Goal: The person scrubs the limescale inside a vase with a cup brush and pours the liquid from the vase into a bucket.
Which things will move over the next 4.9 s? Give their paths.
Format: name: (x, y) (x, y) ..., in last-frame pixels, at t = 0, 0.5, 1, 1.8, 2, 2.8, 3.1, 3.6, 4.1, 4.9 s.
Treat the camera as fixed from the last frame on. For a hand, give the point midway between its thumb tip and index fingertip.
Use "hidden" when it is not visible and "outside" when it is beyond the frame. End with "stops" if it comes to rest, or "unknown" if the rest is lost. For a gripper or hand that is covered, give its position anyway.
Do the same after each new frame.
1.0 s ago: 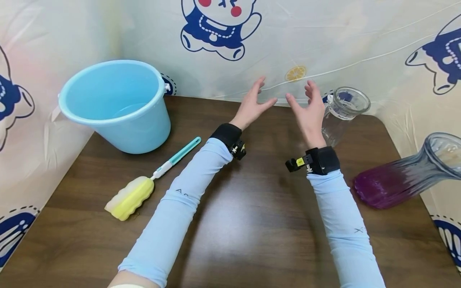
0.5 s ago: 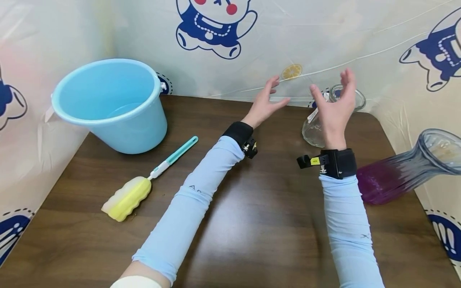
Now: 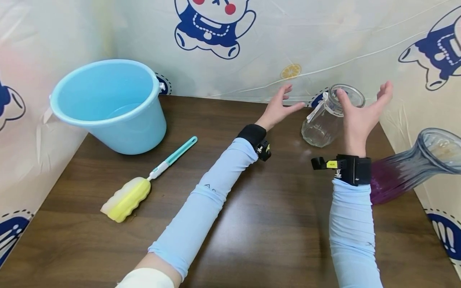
clear glass vase with white ribbon: (329, 117) (329, 117) (330, 116) (332, 116) (331, 117) (330, 106) (324, 105) (307, 109) (286, 126) (256, 161)
left hand: (291, 93) (300, 101) (311, 111) (318, 114) (318, 114) (322, 101) (317, 103) (302, 111) (282, 126) (254, 161)
right hand: (359, 84) (348, 103) (333, 107) (332, 106) (330, 107) (329, 95) (323, 95) (307, 102) (288, 117) (257, 155)

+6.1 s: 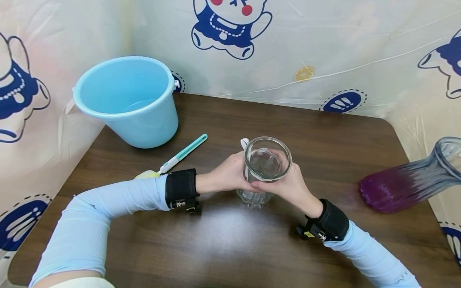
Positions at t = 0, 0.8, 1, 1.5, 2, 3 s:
left hand: (257, 175) (238, 166) (235, 154) (222, 136) (205, 133) (192, 143)

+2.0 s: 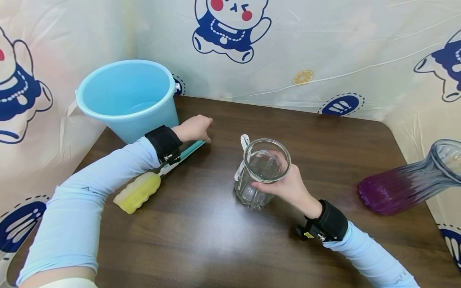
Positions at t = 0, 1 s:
left hand: (205, 135) (192, 145)

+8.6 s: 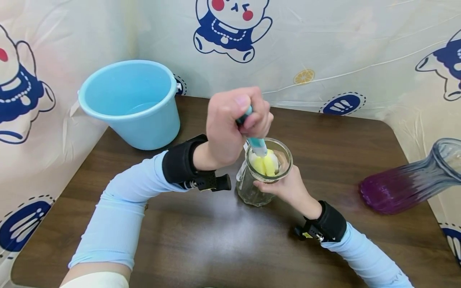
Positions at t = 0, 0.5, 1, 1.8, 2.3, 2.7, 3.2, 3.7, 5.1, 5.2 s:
yellow sponge cup brush with teal handle: (259, 148) (259, 160) (257, 158) (261, 142) (263, 132) (266, 142) (264, 155) (272, 141) (269, 157) (269, 158)
left hand: (239, 112) (258, 135) (252, 130) unknown

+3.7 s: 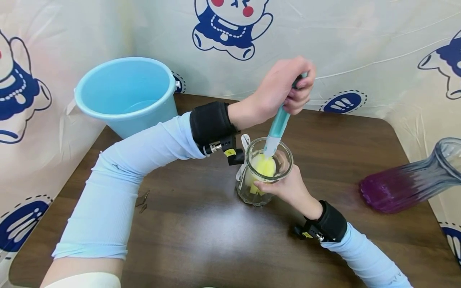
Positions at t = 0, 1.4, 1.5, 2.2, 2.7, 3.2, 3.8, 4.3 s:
yellow sponge cup brush with teal handle: (273, 142) (270, 158) (270, 158) (282, 154) (272, 163) (263, 168) (267, 160) (271, 145)
left hand: (298, 77) (311, 124) (310, 126) (341, 128) (331, 151) (295, 158) (297, 142) (285, 116)

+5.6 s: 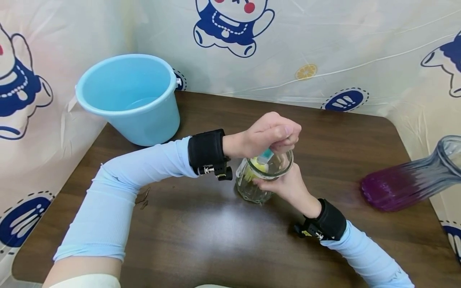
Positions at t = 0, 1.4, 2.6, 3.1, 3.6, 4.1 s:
yellow sponge cup brush with teal handle: (264, 158) (268, 156) (264, 131) (261, 152) (263, 141) (270, 123)
left hand: (277, 135) (265, 115) (252, 59) (257, 99) (256, 80) (271, 42)

